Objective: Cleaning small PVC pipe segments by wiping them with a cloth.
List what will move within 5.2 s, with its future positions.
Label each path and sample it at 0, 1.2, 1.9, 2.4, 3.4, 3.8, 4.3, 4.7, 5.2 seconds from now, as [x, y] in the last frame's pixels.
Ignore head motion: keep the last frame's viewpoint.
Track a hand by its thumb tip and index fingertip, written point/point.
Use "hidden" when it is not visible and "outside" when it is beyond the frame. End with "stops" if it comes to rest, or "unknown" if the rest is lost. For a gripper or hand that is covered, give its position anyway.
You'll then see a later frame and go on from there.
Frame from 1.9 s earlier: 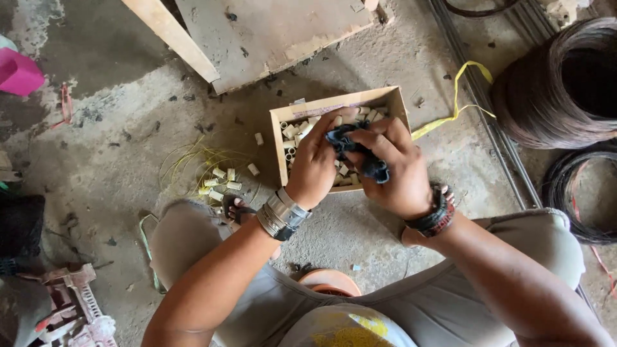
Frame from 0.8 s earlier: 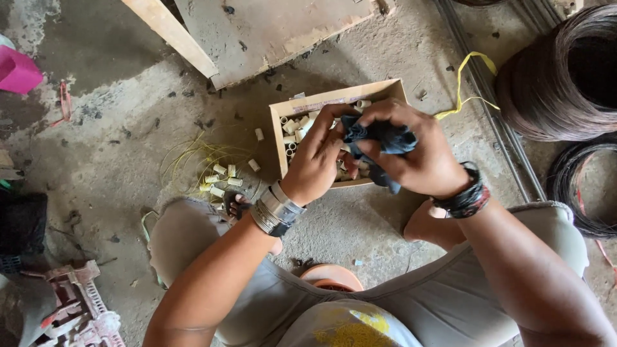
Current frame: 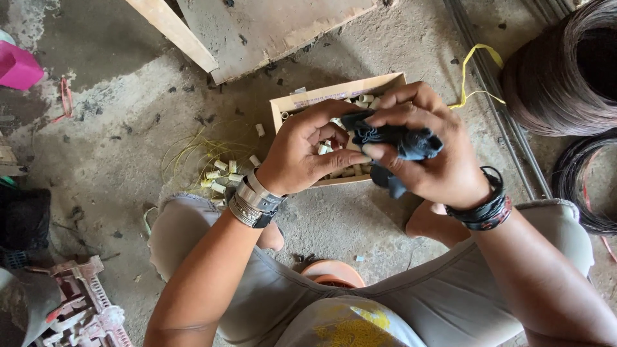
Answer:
short white PVC pipe segment: [353, 143] hidden [339, 123] [347, 121] [348, 116] [347, 118] stops
dark blue cloth: [390, 145] [372, 139] [369, 143] [383, 105] [397, 98] [363, 145] [390, 102] [365, 141] [383, 104]
left hand: [358, 160]/[362, 117] [351, 150]/[357, 116] [342, 127]/[354, 105] [344, 133]/[351, 112] [352, 139]/[347, 95] [349, 140]/[348, 107] [341, 133]/[349, 107] [346, 138]/[349, 112] [338, 130]/[346, 116]
right hand: [370, 151]/[371, 124] [371, 139]/[362, 124] [359, 144]/[356, 124] [383, 100]/[376, 89] [398, 87]/[394, 75] [363, 137]/[353, 119] [394, 90]/[391, 87] [359, 141]/[352, 119] [381, 98]/[377, 91]

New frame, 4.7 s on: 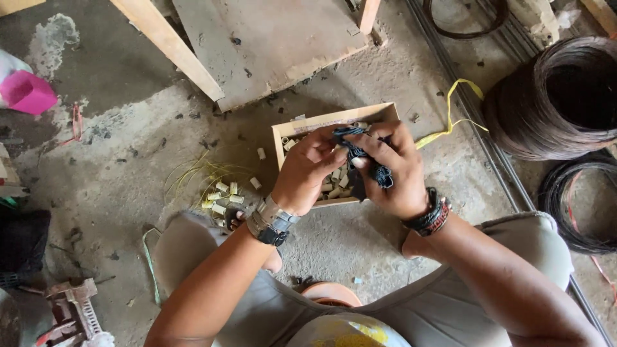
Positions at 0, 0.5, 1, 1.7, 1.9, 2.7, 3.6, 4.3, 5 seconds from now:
short white PVC pipe segment: [345, 139] [345, 139] [341, 139] [337, 138] [335, 138] [327, 136] [331, 143] [341, 148] [335, 141]
dark blue cloth: [363, 156] [378, 126] [353, 154] [400, 121] [352, 152] [381, 164] [366, 158] [380, 173] [379, 147]
left hand: [347, 154]/[348, 132] [340, 146]/[346, 135] [340, 145]/[352, 137] [324, 135]/[337, 128] [329, 137]/[348, 143] [310, 124]/[334, 140] [315, 130]/[338, 145] [328, 144]/[338, 155] [337, 145]/[346, 138]
right hand: [358, 156]/[352, 137] [376, 121]/[373, 115] [342, 163]/[342, 130] [391, 118]/[392, 100] [345, 161]/[343, 136] [372, 146]/[361, 134] [351, 155]/[345, 143] [365, 157]/[373, 130] [361, 164]/[356, 164]

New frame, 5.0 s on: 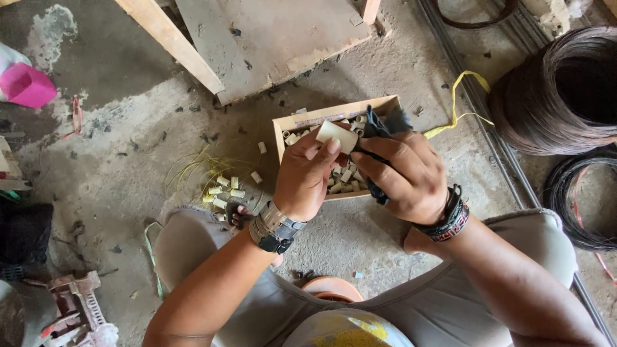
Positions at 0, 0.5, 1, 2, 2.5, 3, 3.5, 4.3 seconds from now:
short white PVC pipe segment: [336, 137] [344, 142] [339, 136] [340, 138] [346, 141] [344, 147] [348, 148] [339, 151]
dark blue cloth: [382, 143] [381, 192] [377, 147] [383, 145] [370, 191] [383, 163] [370, 200] [368, 188]
left hand: [338, 141]/[348, 134] [346, 148]/[354, 134] [336, 147]/[341, 139] [332, 150]/[338, 131] [344, 149]/[358, 127] [347, 159]/[356, 141] [351, 158]/[367, 141] [342, 162]/[342, 143]
right hand: [363, 160]/[357, 161] [365, 156]/[370, 146] [358, 163]/[359, 165] [365, 168]/[362, 166] [365, 157]/[369, 151] [362, 181]/[364, 173] [361, 168]/[363, 157] [358, 169]/[364, 160]

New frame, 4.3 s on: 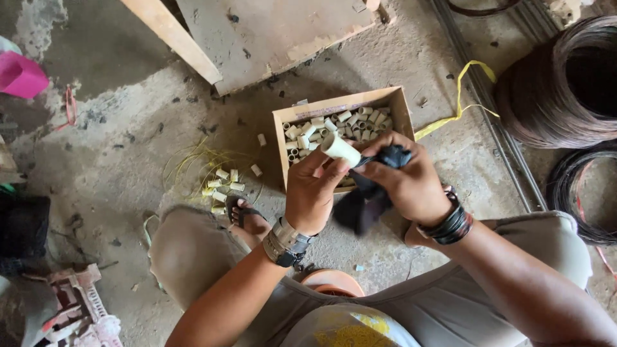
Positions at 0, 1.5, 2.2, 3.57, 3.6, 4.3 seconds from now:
short white PVC pipe segment: [341, 150] [339, 174] stops
dark blue cloth: [371, 188] [377, 166] [387, 199] [363, 172] [365, 171] [362, 153]
left hand: [345, 162]/[345, 141] [347, 184]/[343, 166] [341, 178]/[347, 164] [355, 186]/[345, 174] [356, 189]/[348, 175] [350, 197]/[347, 157]
right hand: [361, 168]/[367, 158] [380, 170]/[358, 162] [365, 167]/[360, 157] [354, 161]/[346, 147] [356, 160]/[348, 146] [360, 151]/[356, 142]

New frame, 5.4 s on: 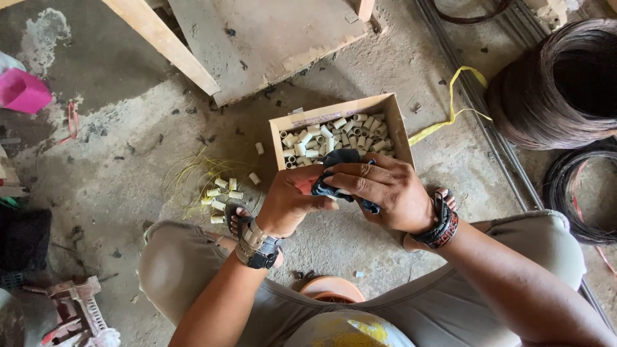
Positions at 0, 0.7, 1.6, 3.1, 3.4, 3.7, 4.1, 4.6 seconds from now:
dark blue cloth: [343, 175] [345, 171] [371, 146] [345, 170] [355, 187] [345, 178] [380, 140] [345, 176]
left hand: [345, 204]/[346, 173] [338, 193]/[333, 153] [340, 194]/[331, 155] [332, 180]/[331, 147] [341, 198]/[339, 158] [340, 195]/[333, 154] [339, 200]/[336, 157] [339, 193]/[331, 151]
right hand: [348, 186]/[326, 181] [356, 174]/[346, 163] [368, 147]/[357, 136] [344, 174]/[329, 161] [345, 173]/[324, 165] [348, 181]/[334, 169] [370, 131]/[362, 119] [350, 184]/[332, 177]

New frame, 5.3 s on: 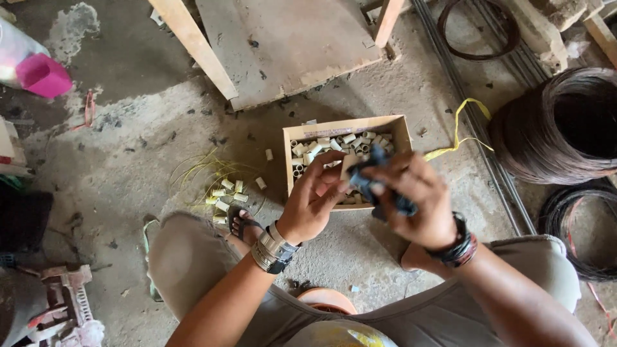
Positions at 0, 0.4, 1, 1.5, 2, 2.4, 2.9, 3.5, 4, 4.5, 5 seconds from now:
short white PVC pipe segment: [349, 168] [353, 179] [347, 192] [348, 178] [348, 188] [358, 183] [349, 176] [353, 180] [352, 167] [357, 182] [345, 169]
dark blue cloth: [378, 183] [371, 174] [367, 186] [407, 153] [365, 177] [376, 160] [368, 185] [371, 174] [369, 179] [373, 169] [371, 177]
left hand: [347, 186]/[347, 155] [350, 188]/[352, 157] [358, 207]/[360, 173] [350, 196]/[348, 162] [357, 200]/[352, 161] [365, 204]/[356, 167] [359, 199]/[351, 159] [357, 194]/[353, 162] [354, 188]/[353, 156] [353, 194]/[352, 159] [343, 178]/[349, 150]
right hand: [377, 183]/[369, 170] [371, 172]/[362, 157] [363, 180]/[357, 172] [406, 140]/[405, 129] [363, 181]/[354, 174] [375, 160]/[366, 150] [367, 189]/[357, 178] [366, 172]/[357, 161] [366, 183]/[357, 175] [373, 171]/[362, 161] [375, 176]/[365, 164]

